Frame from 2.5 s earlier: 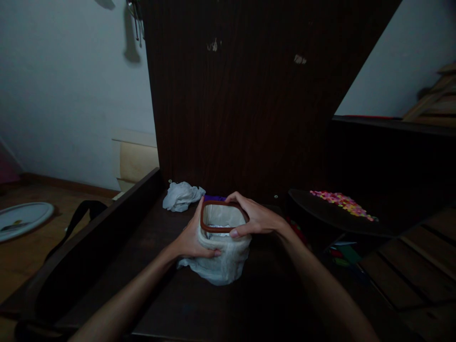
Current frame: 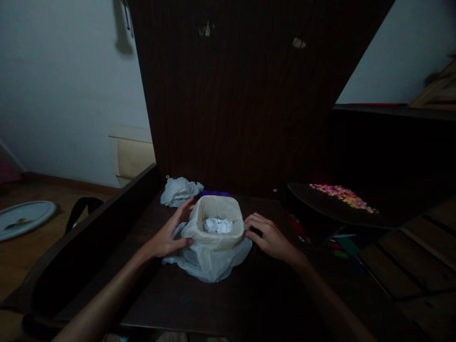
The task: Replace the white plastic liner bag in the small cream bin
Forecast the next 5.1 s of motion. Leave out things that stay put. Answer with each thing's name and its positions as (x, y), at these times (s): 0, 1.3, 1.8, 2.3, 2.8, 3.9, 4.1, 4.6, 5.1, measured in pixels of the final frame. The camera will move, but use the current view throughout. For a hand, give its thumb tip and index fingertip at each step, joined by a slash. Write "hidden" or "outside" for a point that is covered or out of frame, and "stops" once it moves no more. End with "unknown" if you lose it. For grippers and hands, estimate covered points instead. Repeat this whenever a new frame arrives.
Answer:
white plastic liner bag with paper scraps: (215, 242) (213, 240) (213, 240) (220, 235) (215, 226) (219, 204) (220, 208) (221, 207) (221, 199)
left hand: (195, 240)/(193, 199) (168, 242)/(172, 242) (166, 248)/(177, 229) (165, 237)/(173, 220) (181, 230)/(166, 199) (191, 178)/(190, 183) (197, 191)/(195, 195) (190, 192)/(182, 210) (209, 180)/(203, 169)
right hand: (244, 232)/(245, 237) (240, 272)/(249, 267) (234, 249)/(236, 253) (270, 234)/(264, 243) (253, 241)/(273, 209) (250, 195)/(252, 196) (248, 200)/(248, 201) (251, 207)/(249, 226) (238, 187)/(235, 182)

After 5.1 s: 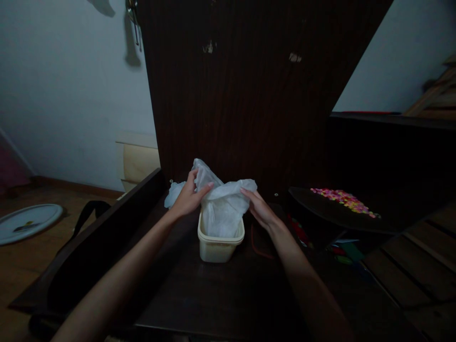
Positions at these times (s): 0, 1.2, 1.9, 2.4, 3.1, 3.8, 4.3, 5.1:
white plastic liner bag with paper scraps: (223, 202) (223, 210) (223, 214) (228, 200) (234, 193) (244, 196) (239, 218) (243, 212)
left hand: (212, 185)/(206, 174) (212, 188)/(211, 193) (214, 189)/(209, 201) (229, 175)/(231, 176) (249, 212)/(244, 192) (238, 203)/(242, 199) (248, 216)/(252, 201) (235, 216)/(238, 220)
right hand: (239, 191)/(237, 186) (239, 201)/(243, 192) (243, 198)/(238, 202) (229, 184)/(235, 169) (249, 177)/(242, 176) (290, 182)/(308, 159) (243, 219)/(227, 185) (274, 207)/(267, 204)

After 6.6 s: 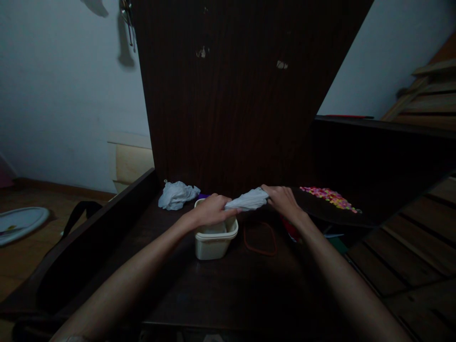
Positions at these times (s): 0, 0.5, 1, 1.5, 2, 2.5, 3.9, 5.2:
white plastic liner bag with paper scraps: (237, 205) (236, 204) (240, 209) (246, 240) (232, 250) (230, 250) (215, 202) (221, 204)
left hand: (241, 211)/(231, 216) (242, 202)/(234, 212) (236, 201)/(231, 209) (238, 207)/(227, 219) (258, 216)/(242, 216) (260, 223)/(249, 205) (210, 187)/(213, 170) (224, 196)/(225, 182)
right hand: (269, 196)/(261, 191) (251, 209)/(242, 182) (234, 204)/(243, 210) (232, 200)/(234, 207) (229, 191)/(222, 197) (234, 201)/(232, 200) (218, 212)/(221, 210) (230, 207)/(227, 196)

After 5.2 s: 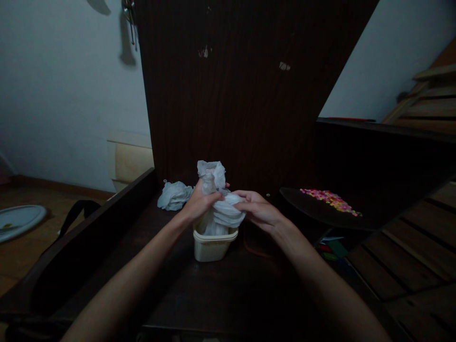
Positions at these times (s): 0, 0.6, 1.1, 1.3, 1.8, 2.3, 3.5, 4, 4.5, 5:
left hand: (225, 197)/(226, 183) (228, 202)/(225, 187) (226, 192)/(220, 195) (230, 203)/(222, 196) (221, 190)/(217, 186) (228, 194)/(231, 193) (230, 207)/(234, 209) (225, 200)/(230, 205) (228, 206)/(227, 206) (222, 193)/(227, 196)
right hand: (231, 209)/(228, 197) (232, 202)/(234, 192) (230, 206)/(231, 195) (229, 207)/(230, 197) (231, 211)/(236, 200) (233, 208)/(239, 199) (231, 202)/(230, 195) (229, 207)/(229, 194) (229, 200)/(234, 189) (228, 203)/(232, 190)

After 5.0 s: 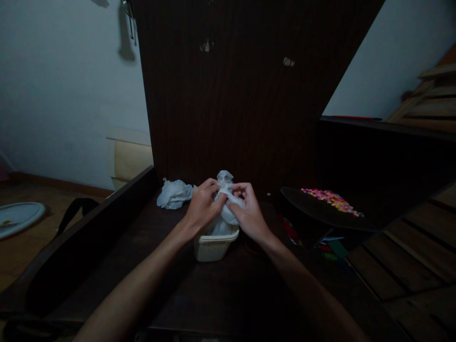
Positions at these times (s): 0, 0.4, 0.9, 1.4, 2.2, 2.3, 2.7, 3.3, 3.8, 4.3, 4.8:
left hand: (223, 192)/(228, 195) (225, 202)/(228, 191) (221, 194)/(219, 180) (223, 210)/(232, 192) (227, 209)/(229, 188) (228, 209)/(230, 186) (225, 201)/(226, 177) (231, 205)/(231, 190) (231, 208)/(229, 201) (221, 197)/(228, 198) (229, 210)/(227, 177)
right hand: (228, 202)/(233, 189) (233, 201)/(235, 185) (231, 197)/(232, 189) (234, 200)/(231, 192) (233, 198)/(234, 196) (233, 197)/(235, 194) (240, 190)/(241, 186) (242, 193)/(237, 190) (235, 196)/(231, 178) (237, 188)/(238, 191) (240, 190)/(233, 191)

